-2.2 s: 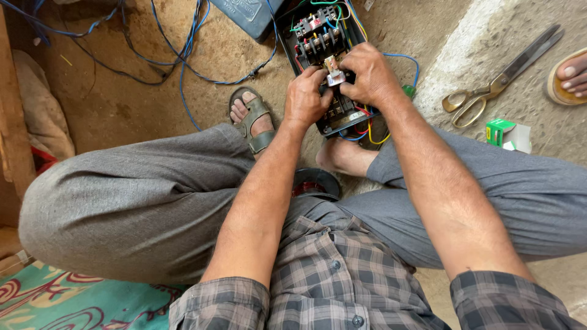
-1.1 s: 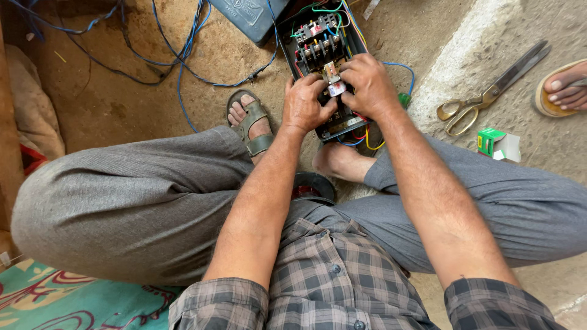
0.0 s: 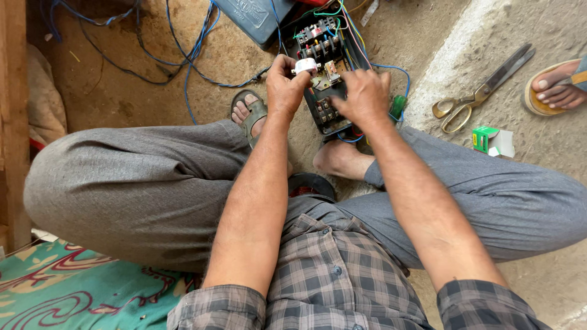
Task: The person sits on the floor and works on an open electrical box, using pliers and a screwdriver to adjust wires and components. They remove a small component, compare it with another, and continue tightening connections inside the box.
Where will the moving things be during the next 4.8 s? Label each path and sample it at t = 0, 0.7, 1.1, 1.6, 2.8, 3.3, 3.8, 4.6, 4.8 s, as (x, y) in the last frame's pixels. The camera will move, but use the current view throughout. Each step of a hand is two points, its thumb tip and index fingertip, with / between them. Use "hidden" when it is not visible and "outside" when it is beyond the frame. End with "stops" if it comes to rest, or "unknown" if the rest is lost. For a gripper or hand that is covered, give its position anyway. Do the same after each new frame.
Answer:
small white coil: (305, 66) (310, 75) (311, 79) (301, 78) hidden hidden hidden hidden (333, 105)
pliers with dark green handles: hidden hidden hidden hidden hidden hidden hidden (439, 54) (381, 78)
open black electrical box: (330, 72) (328, 73) (348, 75) stops
left hand: (308, 71)/(299, 69) (311, 81)/(304, 74) (307, 82)/(313, 69) (310, 51)/(310, 53) unknown
right hand: (333, 102)/(344, 78) (326, 84)/(339, 83) (501, 113)/(520, 100) (430, 234)/(443, 236) (445, 244)/(454, 223) (442, 180)/(450, 144) outside/(579, 191) (402, 101)/(399, 95) (381, 130)/(387, 105)

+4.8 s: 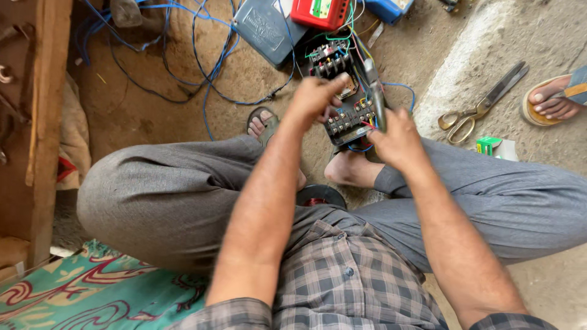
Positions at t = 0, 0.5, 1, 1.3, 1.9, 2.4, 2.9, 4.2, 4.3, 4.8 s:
pliers with dark green handles: (372, 87) (358, 110) (357, 105) stops
left hand: (345, 77)/(341, 93) (364, 109)/(361, 117) (360, 108)/(356, 115) (361, 109)/(357, 113) (359, 109)/(354, 117) (357, 105)/(354, 113) stops
right hand: (374, 134)/(379, 111) (350, 151)/(361, 118) (349, 145)/(359, 115) (352, 146)/(361, 122) (349, 146)/(359, 123) (345, 146)/(358, 113) (351, 146)/(361, 118) (347, 148)/(362, 110) (346, 147)/(362, 110) (356, 149)/(363, 114)

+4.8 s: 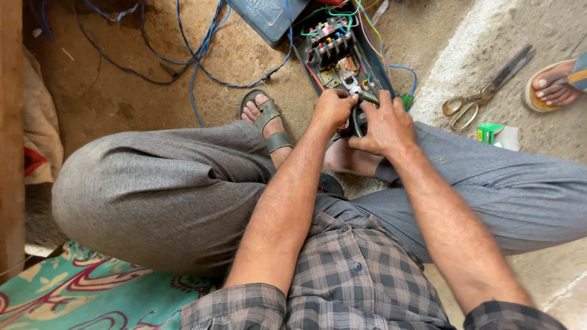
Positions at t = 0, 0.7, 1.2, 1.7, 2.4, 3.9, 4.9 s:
small white coil: hidden hidden hidden (358, 106) (364, 102) (352, 88) (343, 80)
pliers with dark green handles: (359, 95) (359, 95) (358, 98) (415, 81) (484, 79) stops
left hand: (356, 96)/(351, 101) (357, 98)/(354, 105) (358, 97)/(353, 104) (357, 59)/(375, 80) (335, 41)/(376, 52) (320, 55)/(327, 79) (335, 89)/(321, 62)
right hand: (355, 144)/(364, 107) (363, 147)/(362, 106) (358, 146)/(364, 107) (419, 125)/(431, 92) (384, 103)/(386, 90) (357, 94)/(359, 78) (350, 86)/(356, 74)

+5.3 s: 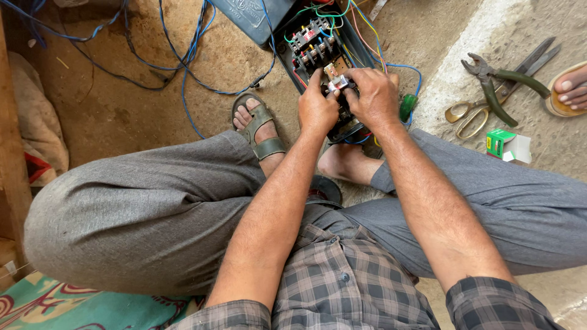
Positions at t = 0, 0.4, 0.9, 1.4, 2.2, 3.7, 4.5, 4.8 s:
right hand: (347, 92)/(347, 76) (348, 88)/(349, 72) (350, 89)/(334, 59) (344, 87)/(329, 59) (347, 81)/(339, 62) (351, 78)/(336, 57) stops

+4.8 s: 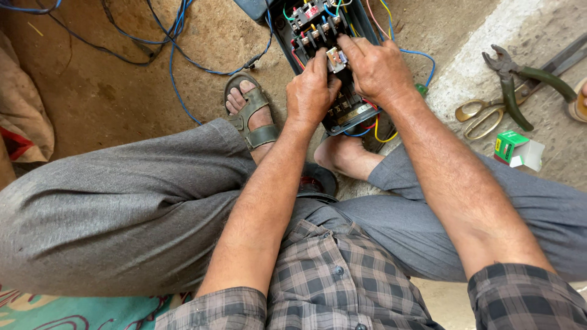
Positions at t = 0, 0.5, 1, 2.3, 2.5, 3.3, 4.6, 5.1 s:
green-handled screwdriver: (421, 90) (421, 90) (421, 90) (418, 112) (417, 115) (344, 134) (343, 132) (342, 128)
left hand: (336, 79)/(322, 48) (331, 86)/(321, 49) (323, 88)/(314, 49) (325, 88)/(318, 53) (325, 89)/(318, 51) (333, 86)/(316, 53) stops
right hand: (354, 64)/(343, 40) (470, 45)/(481, 31) (507, 112)/(517, 92) (407, 110)/(406, 105) (431, 101)/(433, 96) (346, 150)/(353, 130) (340, 153)/(352, 126) (341, 146)/(349, 124)

